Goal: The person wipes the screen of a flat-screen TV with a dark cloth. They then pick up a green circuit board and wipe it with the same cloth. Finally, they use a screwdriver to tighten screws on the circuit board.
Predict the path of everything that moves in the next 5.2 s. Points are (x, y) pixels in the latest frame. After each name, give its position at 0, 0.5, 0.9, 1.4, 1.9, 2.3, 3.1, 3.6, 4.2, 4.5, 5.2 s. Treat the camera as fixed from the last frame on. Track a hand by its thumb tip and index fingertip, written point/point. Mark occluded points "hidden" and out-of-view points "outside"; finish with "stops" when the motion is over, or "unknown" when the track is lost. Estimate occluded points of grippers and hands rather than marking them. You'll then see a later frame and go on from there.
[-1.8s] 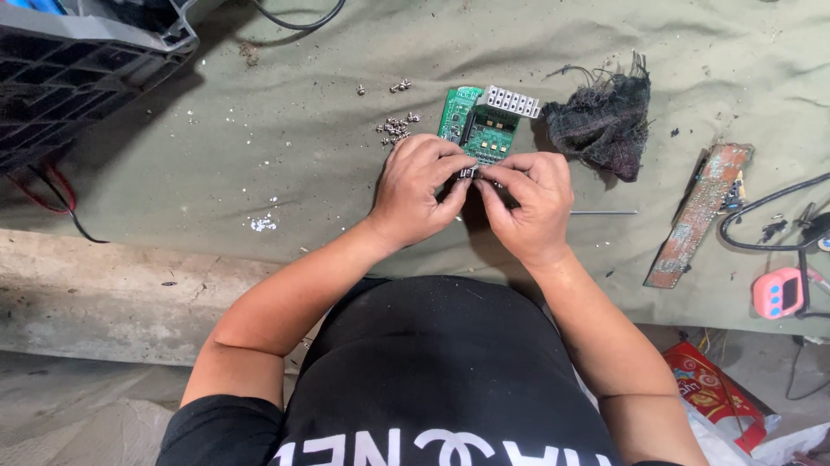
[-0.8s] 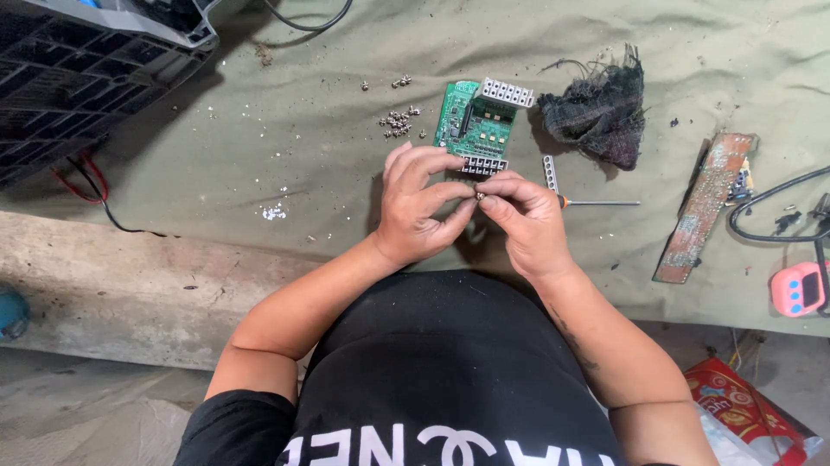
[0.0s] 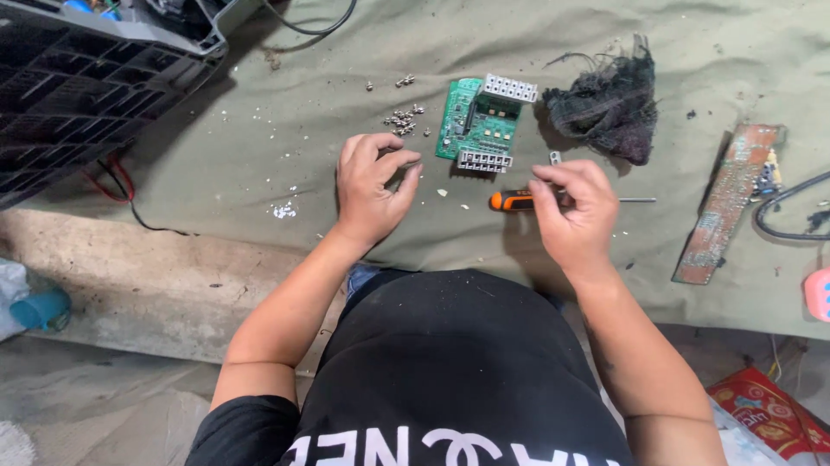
green circuit board with white terminal blocks: (484, 123) (484, 123) (484, 123) (484, 123) (484, 123) (484, 123) (471, 118) (456, 111) (463, 114) (467, 115) (472, 120)
small silver screw: (427, 181) (376, 175) (412, 192) (465, 218) (466, 230) (471, 220) (469, 158) hidden hidden hidden hidden
left hand: (417, 165)/(415, 161) (355, 158)/(354, 155) (380, 179)/(379, 175) (462, 228)/(459, 210) (469, 242)/(461, 221) (475, 233)/(466, 213) (464, 171)/(461, 146) stops
right hand: (534, 180)/(534, 169) (522, 188)/(524, 183) (566, 177)/(567, 174) (488, 218)/(487, 218) (472, 229)/(473, 231) (475, 220)/(478, 221) (483, 159)/(487, 158) (478, 154)/(486, 153) (479, 151)/(479, 142) (489, 159)/(487, 152) (479, 168)/(483, 169)

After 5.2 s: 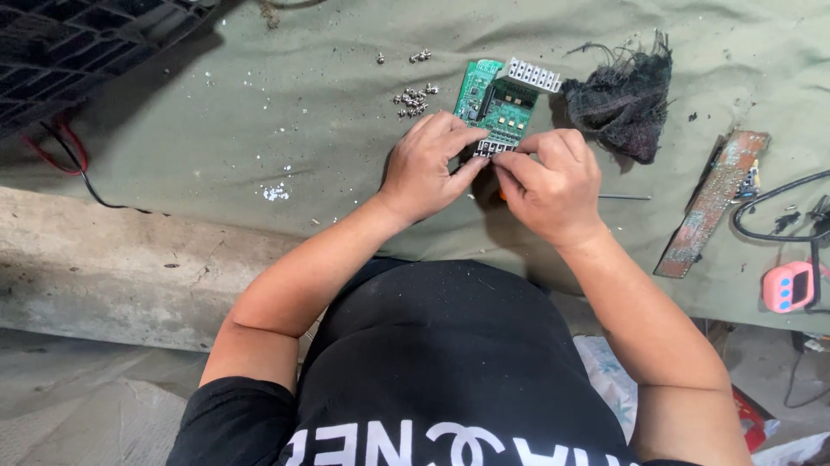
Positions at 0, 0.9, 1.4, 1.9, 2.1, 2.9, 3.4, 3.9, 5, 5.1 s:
green circuit board with white terminal blocks: (501, 107) (515, 112) (515, 112) (515, 112) (515, 112) (521, 109) (524, 110) (525, 112) (511, 110) (516, 110)
orange and black screwdriver: (579, 193) (579, 193) (579, 193) (579, 193) (579, 193) (579, 193) (579, 193) (579, 193) (692, 199) (686, 195)
small silver screw: hidden (508, 219) (508, 217) (492, 181) (504, 155) hidden hidden hidden hidden hidden
left hand: (481, 158)/(488, 135) (502, 221)/(509, 211) (504, 220)/(510, 205) (492, 185)/(497, 174) (499, 158)/(503, 153) (492, 145)/(479, 151) (499, 149)/(498, 145) (500, 155)/(500, 134) (494, 151)/(500, 145) (496, 151)/(500, 148)
right hand: (500, 158)/(503, 160) (515, 223)/(516, 222) (513, 217)/(518, 219) (522, 201)/(523, 203) (536, 189)/(541, 189) (538, 181)/(545, 179) (540, 181)/(545, 179) (542, 175)/(545, 174) (754, 213)/(781, 155) (766, 200)/(793, 156)

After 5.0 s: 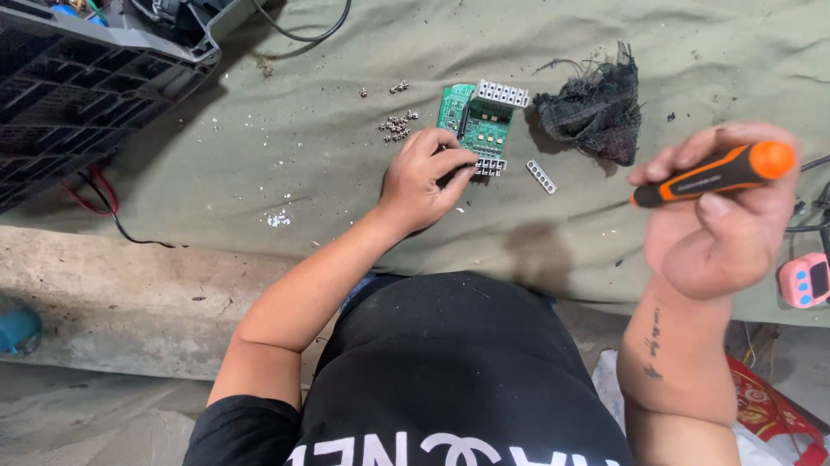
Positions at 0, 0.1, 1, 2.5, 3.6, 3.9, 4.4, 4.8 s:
orange and black screwdriver: (655, 194) (646, 190) (642, 203) (572, 168) (563, 168) (559, 169) (555, 172) (552, 171)
right hand: (700, 200)/(720, 144) (704, 186)/(727, 144) (733, 193)/(736, 179) (671, 161)/(640, 147) (651, 163)/(619, 147) (625, 165)/(601, 147) (569, 180)/(552, 158) (558, 177)/(542, 158)

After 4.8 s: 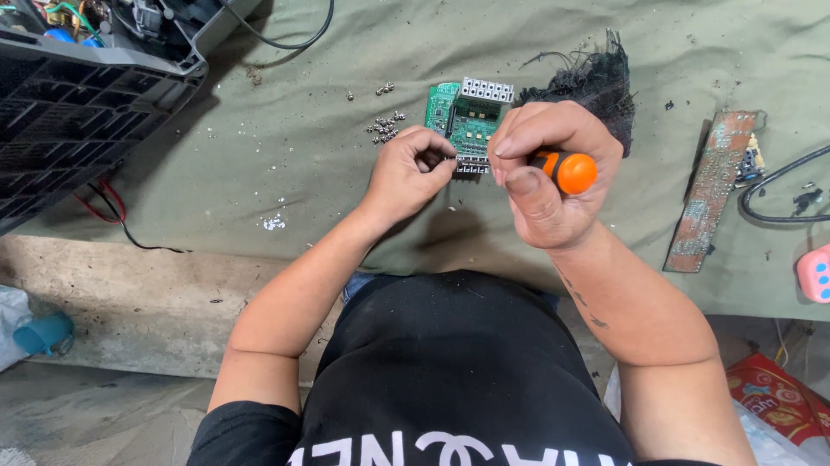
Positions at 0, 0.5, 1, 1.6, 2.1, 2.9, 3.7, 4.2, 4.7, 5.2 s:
orange and black screwdriver: (525, 166) (522, 160) (535, 162) (528, 162) (527, 160) (565, 138) (537, 148) (518, 156) (528, 142) (518, 155)
right hand: (514, 173)/(505, 153) (503, 163)/(501, 144) (529, 168)/(520, 152) (521, 168)/(512, 152) (517, 166)/(510, 150) (560, 129)/(546, 123) (527, 151)/(515, 139) (496, 162)/(490, 155) (600, 155)/(510, 107) (555, 149)/(494, 146)

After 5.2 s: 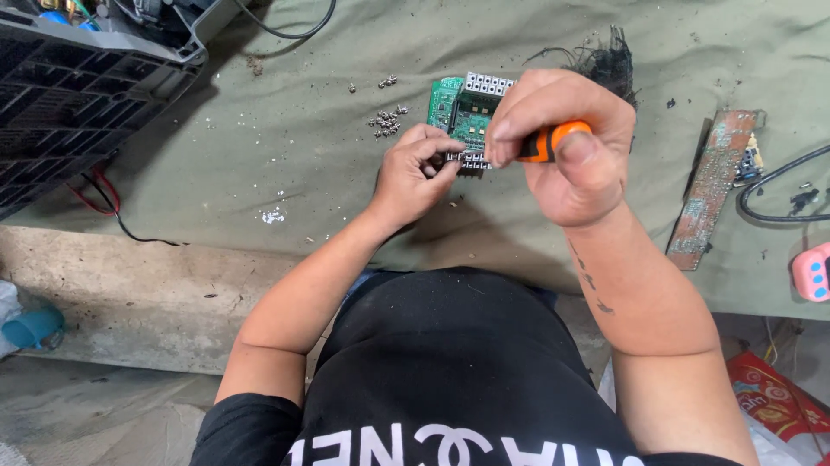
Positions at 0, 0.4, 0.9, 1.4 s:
orange and black screwdriver: (525, 148) (508, 144) (504, 165) (494, 174)
right hand: (565, 140)/(500, 139) (534, 126)/(500, 112) (492, 160)/(510, 134) (499, 177)/(495, 145)

